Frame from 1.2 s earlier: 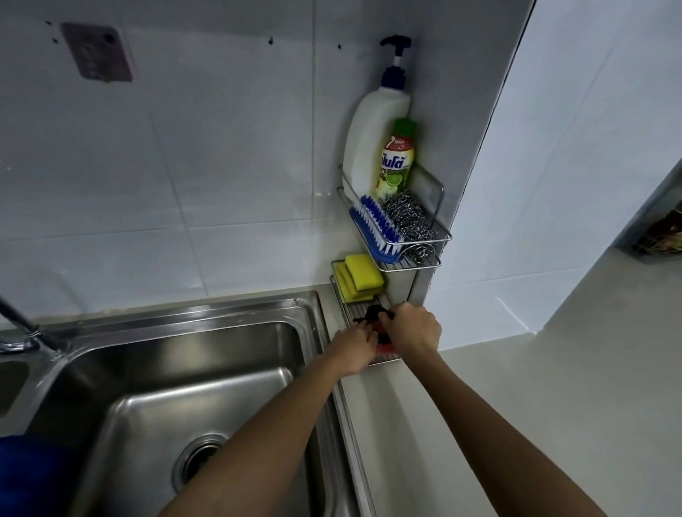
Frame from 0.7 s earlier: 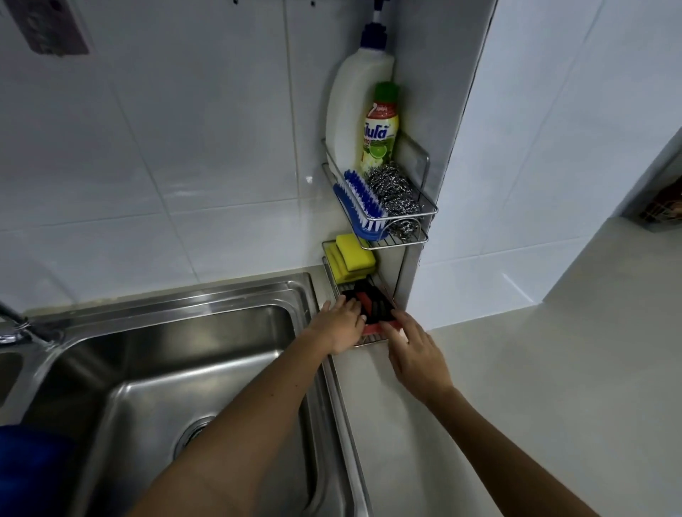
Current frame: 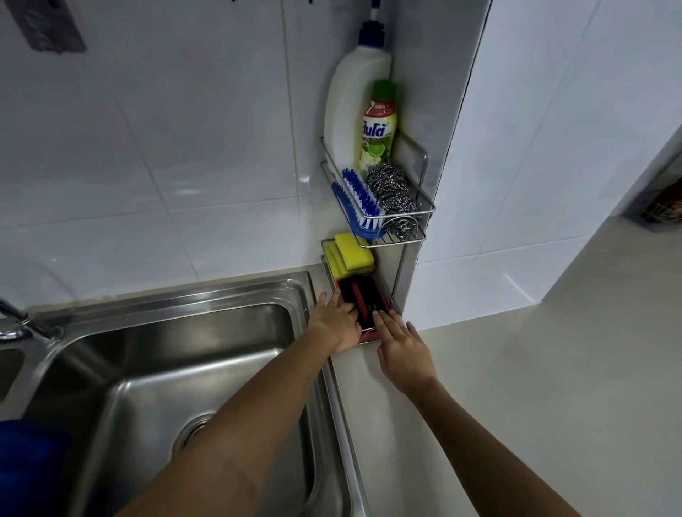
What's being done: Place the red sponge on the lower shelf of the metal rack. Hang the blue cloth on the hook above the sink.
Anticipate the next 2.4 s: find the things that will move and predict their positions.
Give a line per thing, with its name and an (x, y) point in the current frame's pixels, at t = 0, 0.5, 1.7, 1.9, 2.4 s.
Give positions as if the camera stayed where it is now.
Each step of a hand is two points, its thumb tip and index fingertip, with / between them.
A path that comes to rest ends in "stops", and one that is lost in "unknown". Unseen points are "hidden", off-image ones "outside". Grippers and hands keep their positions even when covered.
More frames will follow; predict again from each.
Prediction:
blue cloth: (30, 469) (30, 469) (59, 455) (57, 455) (58, 473)
left hand: (360, 320)/(356, 304) (286, 347)/(282, 315) outside outside outside
right hand: (384, 347)/(379, 327) (329, 348)/(333, 322) (1, 449)/(17, 441) (10, 446)/(17, 450) (12, 446)/(21, 454)

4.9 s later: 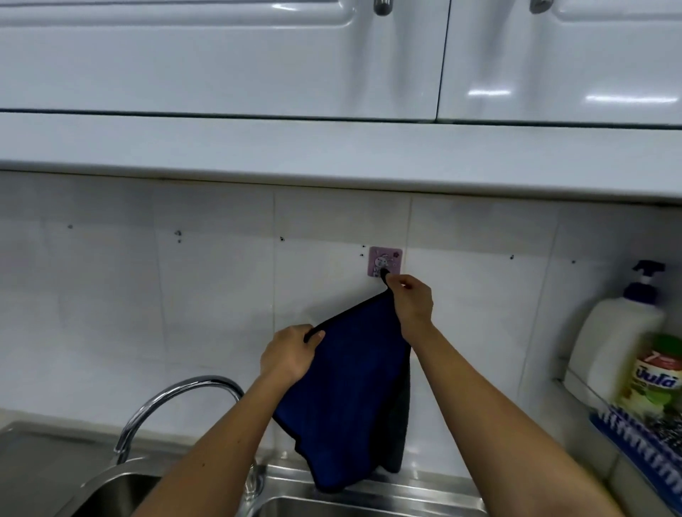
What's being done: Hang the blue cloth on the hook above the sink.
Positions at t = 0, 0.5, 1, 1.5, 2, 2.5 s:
blue cloth: (350, 392) (354, 409) (349, 419) (363, 432) (369, 445) (370, 439)
left hand: (321, 324)/(316, 342) (321, 332)/(315, 351) (317, 370)/(312, 383) (284, 390)/(281, 395) (257, 403)/(263, 402) (262, 424)/(266, 424)
right hand: (388, 274)/(385, 278) (388, 281)/(384, 294) (382, 386)/(380, 388) (443, 492)/(455, 506) (493, 513)/outside outside

